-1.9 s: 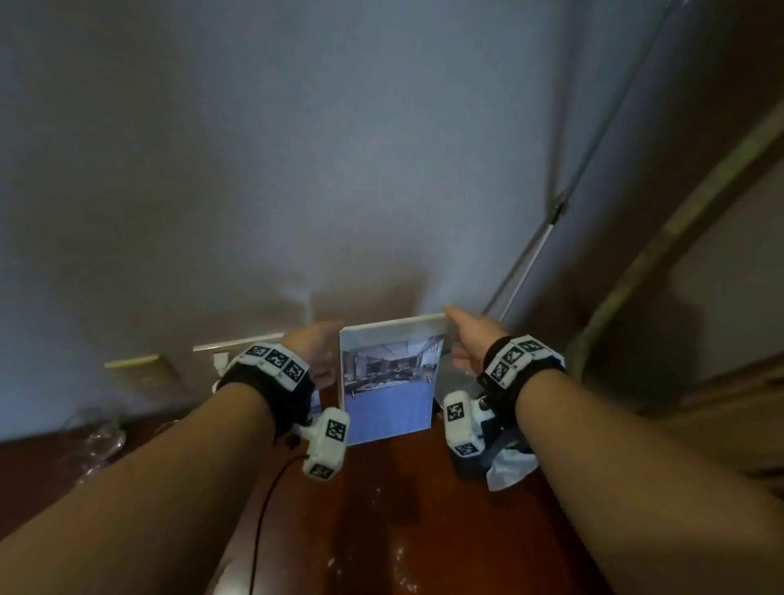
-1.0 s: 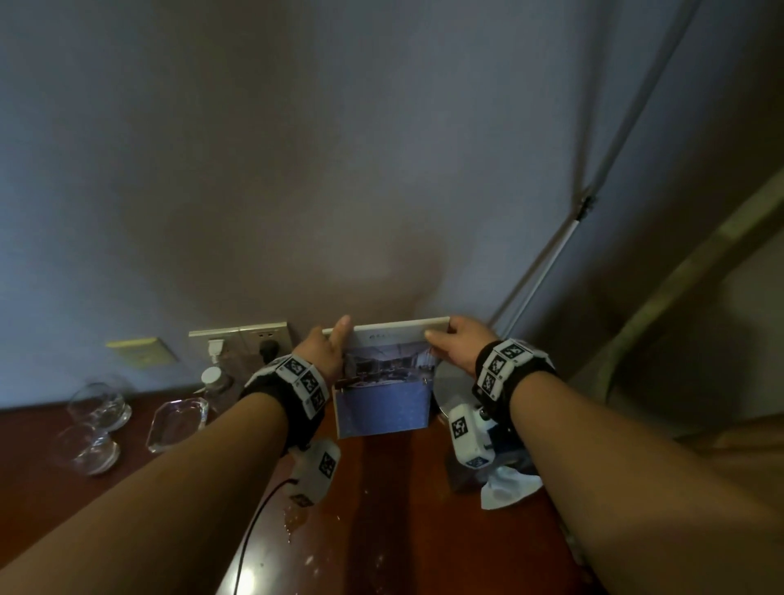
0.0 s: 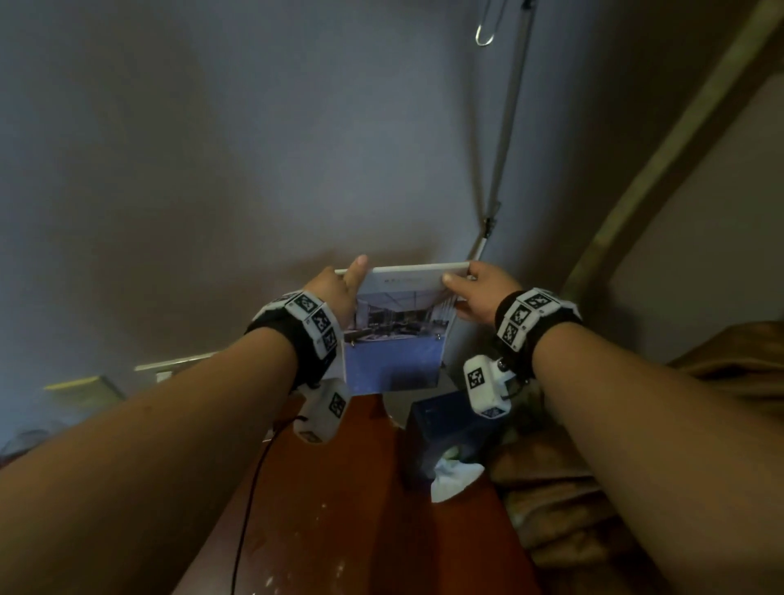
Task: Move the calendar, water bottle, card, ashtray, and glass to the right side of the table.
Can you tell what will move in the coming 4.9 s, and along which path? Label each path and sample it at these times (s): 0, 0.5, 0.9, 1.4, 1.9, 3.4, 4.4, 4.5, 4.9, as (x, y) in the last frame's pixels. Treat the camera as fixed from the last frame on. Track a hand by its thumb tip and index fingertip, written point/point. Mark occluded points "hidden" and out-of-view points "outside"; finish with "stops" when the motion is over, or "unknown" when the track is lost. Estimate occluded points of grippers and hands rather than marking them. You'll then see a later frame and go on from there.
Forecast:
photo desk calendar: (397, 328) (437, 349) (439, 369) (439, 368) (437, 364) stops
small clear water bottle: (161, 419) (161, 419) (161, 419) (161, 419) (161, 419) (161, 419) (172, 433) (175, 433) (165, 444)
left hand: (360, 260)/(346, 282) (420, 278)/(390, 304) (415, 307)/(402, 331) (405, 311)/(397, 327) (394, 285)/(378, 321) outside (167, 414)/(162, 399) (168, 418)/(163, 402) (161, 418)/(161, 407)
right hand: (442, 275)/(446, 276) (482, 303)/(483, 301) (479, 324)/(481, 322) (474, 325)/(476, 325) (469, 304)/(487, 300) (166, 393)/(182, 401) (236, 404)/(234, 403) (240, 405)/(240, 408) (253, 394)/(253, 402)

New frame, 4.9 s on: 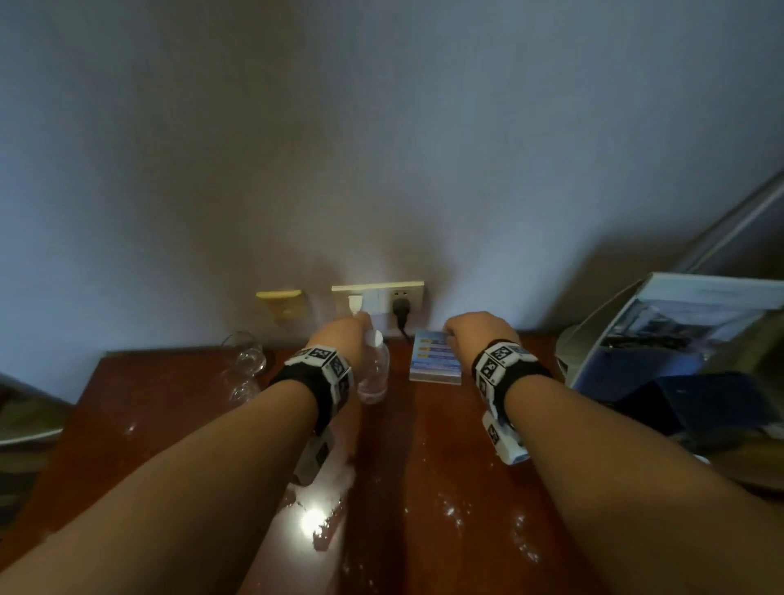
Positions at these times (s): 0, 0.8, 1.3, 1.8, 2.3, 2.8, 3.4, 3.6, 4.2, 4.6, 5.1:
small clear water bottle: (374, 369) (525, 441) (630, 493) (606, 466) (592, 448) (591, 452) (588, 447) stops
blue card in acrylic stand: (435, 357) (726, 551) outside (734, 563) (692, 519) (693, 510) (696, 500) (706, 501) (686, 501) stops
left hand: (375, 345)/(371, 334) (574, 407)/(547, 386) (698, 474)/(669, 450) (647, 464)/(631, 436) (626, 443)/(609, 415) (626, 450)/(611, 425) (632, 444)/(611, 422) (631, 442)/(604, 403) (565, 348)/(515, 299) (149, 425)/(119, 349) outside
right hand: (453, 334)/(451, 342) (782, 468)/(755, 464) outside (761, 532)/(736, 531) (711, 495)/(696, 495) (713, 481)/(694, 481) (721, 485)/(696, 457) (736, 476)/(706, 444) outside (486, 386)/(504, 345) (196, 421)/(236, 362)

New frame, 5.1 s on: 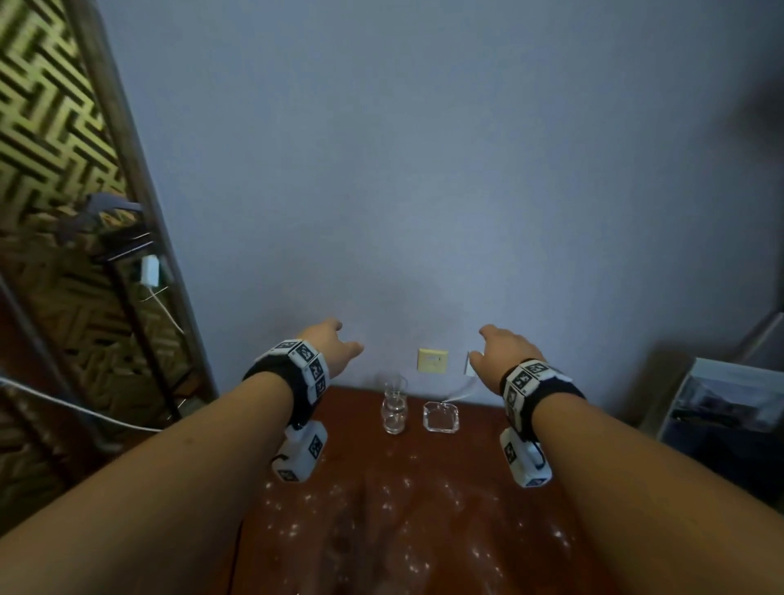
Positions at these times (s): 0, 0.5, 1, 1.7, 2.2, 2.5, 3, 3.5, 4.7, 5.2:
square glass ashtray: (441, 417) (441, 417) (441, 417) (444, 416) (449, 414) (461, 408) (521, 388) (650, 445) outside outside
left hand: (361, 342)/(336, 324) (413, 384)/(402, 393) (444, 401)/(439, 414) (430, 376)/(427, 407) (436, 367)/(432, 412) (444, 359)/(442, 403) (502, 382)/(499, 382) (615, 428)/(611, 429) outside unknown
right hand: (477, 350)/(485, 335) (484, 387)/(489, 378) (479, 418)/(483, 422) (456, 412)/(457, 412) (465, 414)/(466, 410) (478, 410)/(478, 408) (541, 392)/(541, 398) (687, 452)/(684, 463) outside outside

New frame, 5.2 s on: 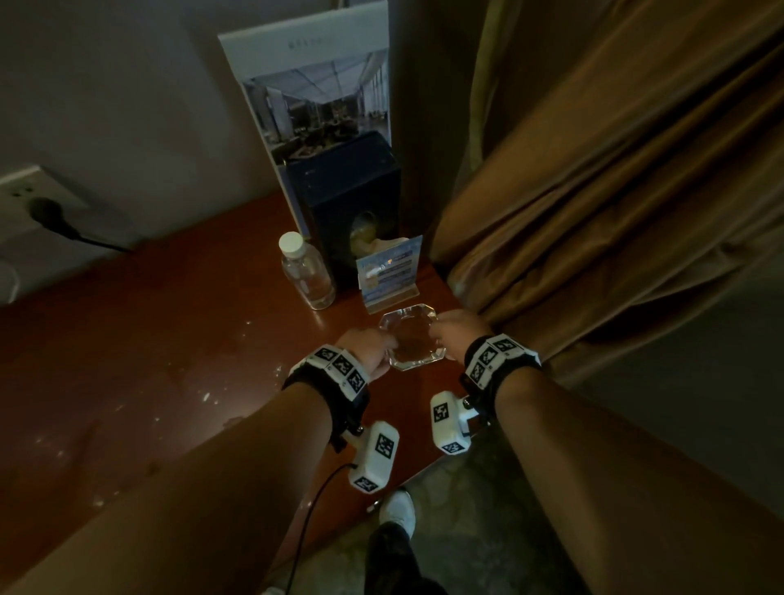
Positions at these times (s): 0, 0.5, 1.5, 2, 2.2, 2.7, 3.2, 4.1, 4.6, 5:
right hand: (428, 336)/(424, 338) (427, 297)/(418, 302) outside outside outside outside outside outside outside outside

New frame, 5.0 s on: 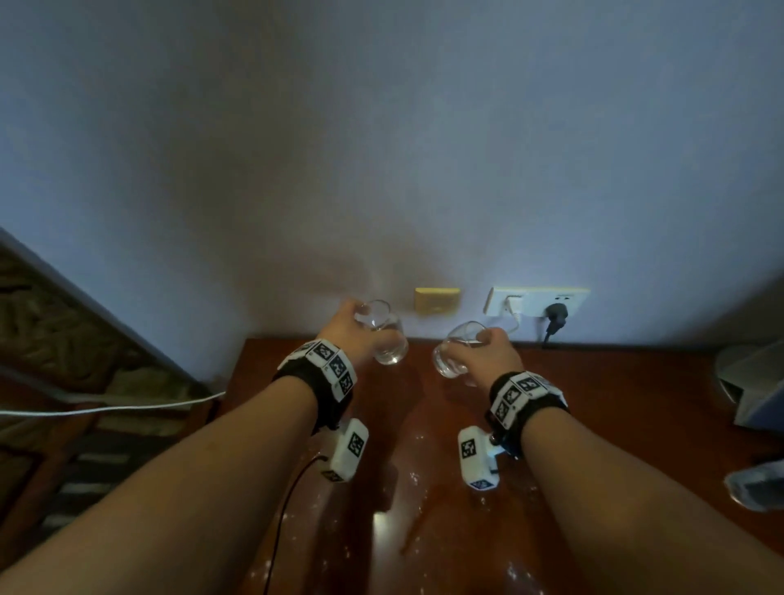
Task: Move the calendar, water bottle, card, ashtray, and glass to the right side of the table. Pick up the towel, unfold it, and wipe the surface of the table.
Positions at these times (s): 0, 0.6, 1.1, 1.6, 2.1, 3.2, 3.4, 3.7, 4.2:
clear drinking glass: (382, 332) (505, 400) outside outside outside outside outside outside hidden
clear drinking glass: (459, 350) (645, 441) outside outside outside outside outside hidden hidden
left hand: (404, 338)/(370, 313) (550, 432)/(497, 365) outside outside outside outside outside outside (586, 346)/(487, 308)
right hand: (440, 346)/(472, 335) (622, 462)/(675, 434) outside outside outside outside outside outside (751, 419)/outside

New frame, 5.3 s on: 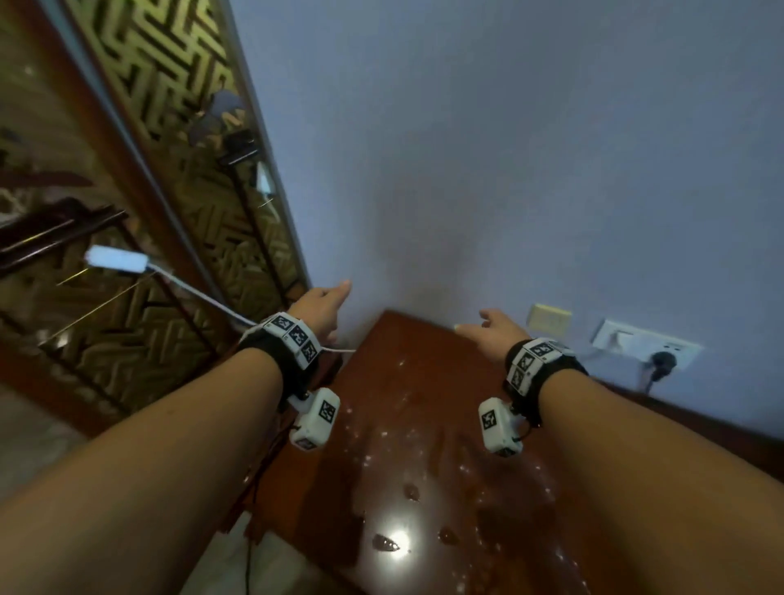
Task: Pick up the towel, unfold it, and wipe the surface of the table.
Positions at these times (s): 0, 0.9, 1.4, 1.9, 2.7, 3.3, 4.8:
pale towel with purple print: hidden (238, 428) (238, 428) (238, 428) (235, 418) (195, 349) (374, 240)
left hand: (353, 279)/(349, 304) (99, 326)/(110, 345) (141, 371)/(147, 389) (193, 403)/(195, 415) (198, 416)/(205, 422) (183, 321)/(176, 327) (340, 193)/(334, 180)
right hand: (450, 326)/(480, 312) (168, 341)/(206, 330) (202, 377)/(229, 377) (242, 391)/(248, 402) (249, 397)/(246, 412) (198, 314)/(202, 335) (484, 102)/(459, 110)

